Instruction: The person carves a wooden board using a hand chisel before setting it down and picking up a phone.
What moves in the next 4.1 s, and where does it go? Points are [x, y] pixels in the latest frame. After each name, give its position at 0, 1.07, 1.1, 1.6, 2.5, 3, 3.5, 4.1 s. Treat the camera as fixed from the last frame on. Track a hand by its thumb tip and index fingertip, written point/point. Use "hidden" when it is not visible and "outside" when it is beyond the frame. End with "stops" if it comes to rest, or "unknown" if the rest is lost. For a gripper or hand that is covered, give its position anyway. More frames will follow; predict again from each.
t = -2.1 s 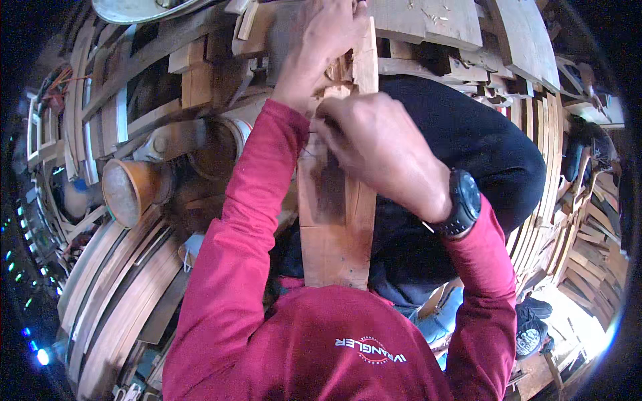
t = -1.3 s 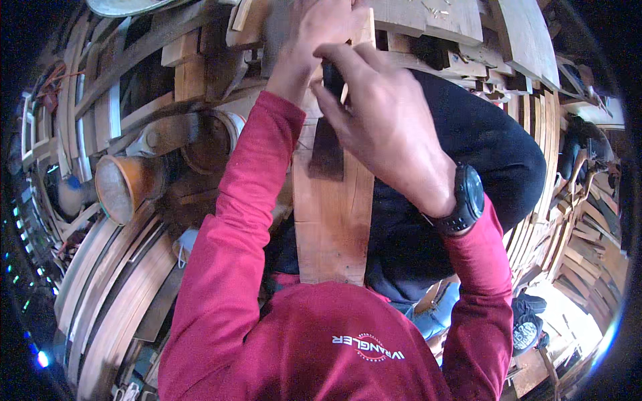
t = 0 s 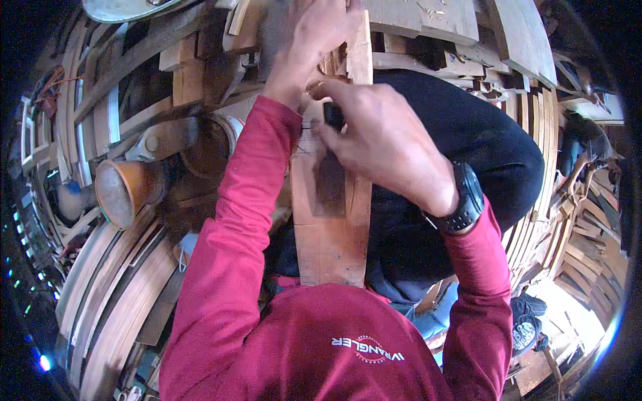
dark metal socket chisel: [330, 168] [334, 130] [332, 136] [328, 155] [330, 159] [335, 156] [340, 135] [340, 139]
right hand: [329, 121]/[323, 94] [336, 92]/[333, 63] [341, 84]/[339, 56] [328, 112]/[317, 77] [326, 115]/[319, 83] [337, 109]/[330, 84] [340, 89]/[337, 60] [342, 89]/[337, 64]

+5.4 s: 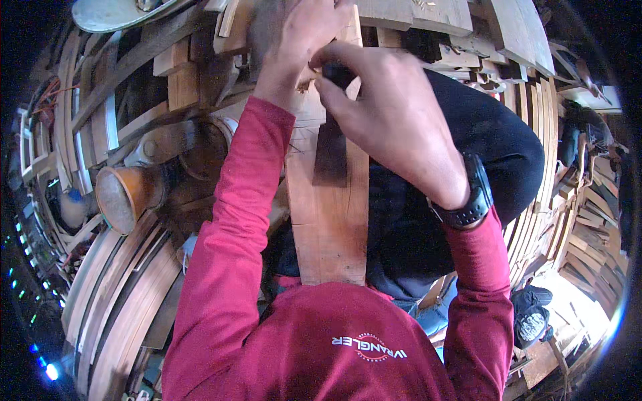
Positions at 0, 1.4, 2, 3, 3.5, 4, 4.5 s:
dark metal socket chisel: [332, 135] [328, 159] [327, 161] [324, 147] [326, 151] [332, 133] [329, 156]
right hand: [329, 90]/[325, 70] [324, 105]/[322, 87] [321, 111]/[316, 94] [321, 99]/[315, 83] [323, 102]/[321, 94] [333, 91]/[329, 67] [333, 110]/[326, 92]

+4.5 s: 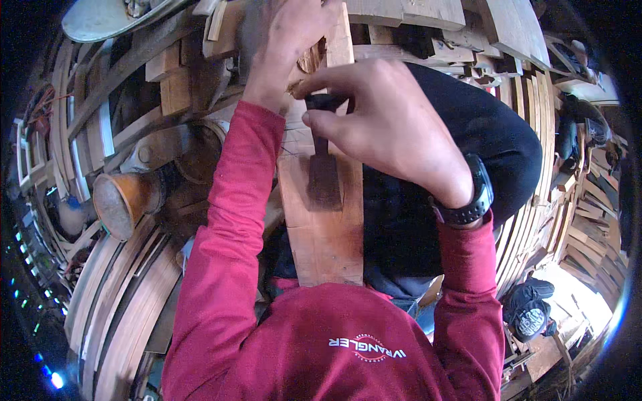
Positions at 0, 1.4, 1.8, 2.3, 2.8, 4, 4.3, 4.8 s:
dark metal socket chisel: [322, 156] [314, 141] [310, 151] [310, 148] [304, 172] [309, 158] [307, 151] [326, 134]
right hand: [326, 109]/[318, 91] [307, 99]/[306, 57] [301, 115]/[296, 79] [301, 114]/[298, 63] [298, 143]/[277, 95] [296, 127]/[282, 62] [300, 128]/[286, 57] [323, 103]/[320, 50]

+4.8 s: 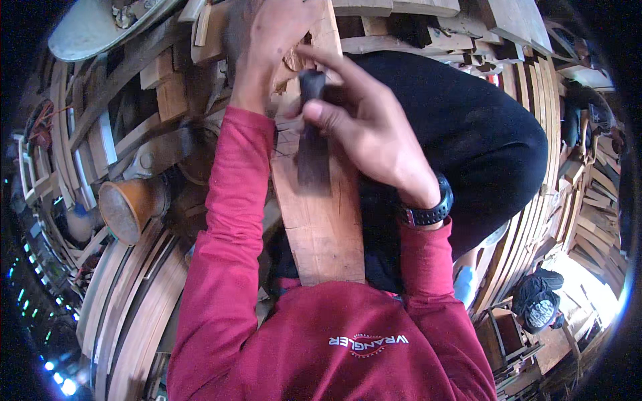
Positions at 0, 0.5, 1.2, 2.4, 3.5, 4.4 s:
dark metal socket chisel: [313, 136] [304, 168] [285, 159] [303, 156] [294, 178] [311, 159]
right hand: [308, 105]/[301, 51] [288, 142]/[266, 93] [273, 166]/[254, 115] [292, 136]/[289, 98] [281, 160]/[278, 136] [309, 128]/[297, 92]

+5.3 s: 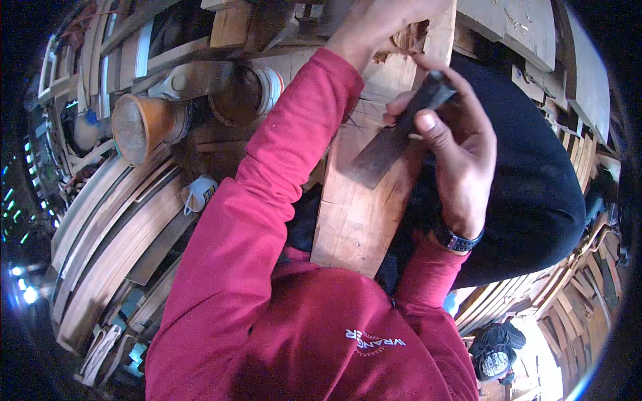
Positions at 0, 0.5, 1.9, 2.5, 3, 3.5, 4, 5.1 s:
dark metal socket chisel: [396, 134] [358, 159] [393, 121] [396, 120] [359, 128] [386, 135] [385, 134] [368, 137]
right hand: [403, 116]/[411, 62] [360, 135]/[362, 78] [403, 107]/[412, 72] [411, 104]/[427, 76] [371, 115]/[391, 83] [388, 127]/[403, 86] [392, 127]/[409, 88] [368, 138]/[382, 102]

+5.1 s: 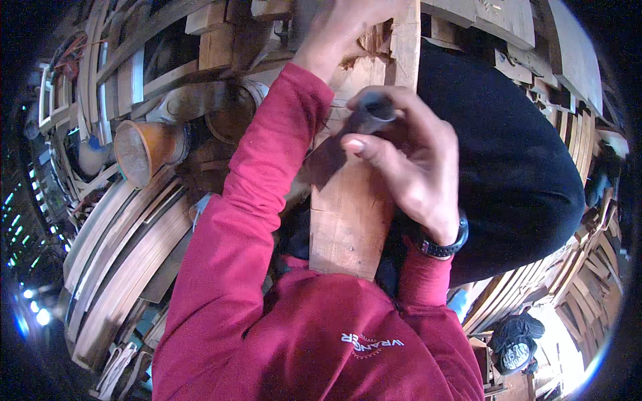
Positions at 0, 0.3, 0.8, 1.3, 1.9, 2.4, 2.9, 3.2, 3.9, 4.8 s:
dark metal socket chisel: [341, 143] [337, 145] [336, 151] [341, 148] [337, 150] [333, 157] [326, 161] [330, 161] [369, 136] [367, 146]
right hand: [341, 144]/[352, 106] [332, 158]/[345, 115] [339, 150]/[345, 105] [340, 143]/[355, 105] [340, 145]/[351, 110] [330, 163]/[338, 115] [329, 161]/[331, 121] [336, 159]/[336, 123] [373, 119]/[376, 66] [371, 138]/[373, 88]

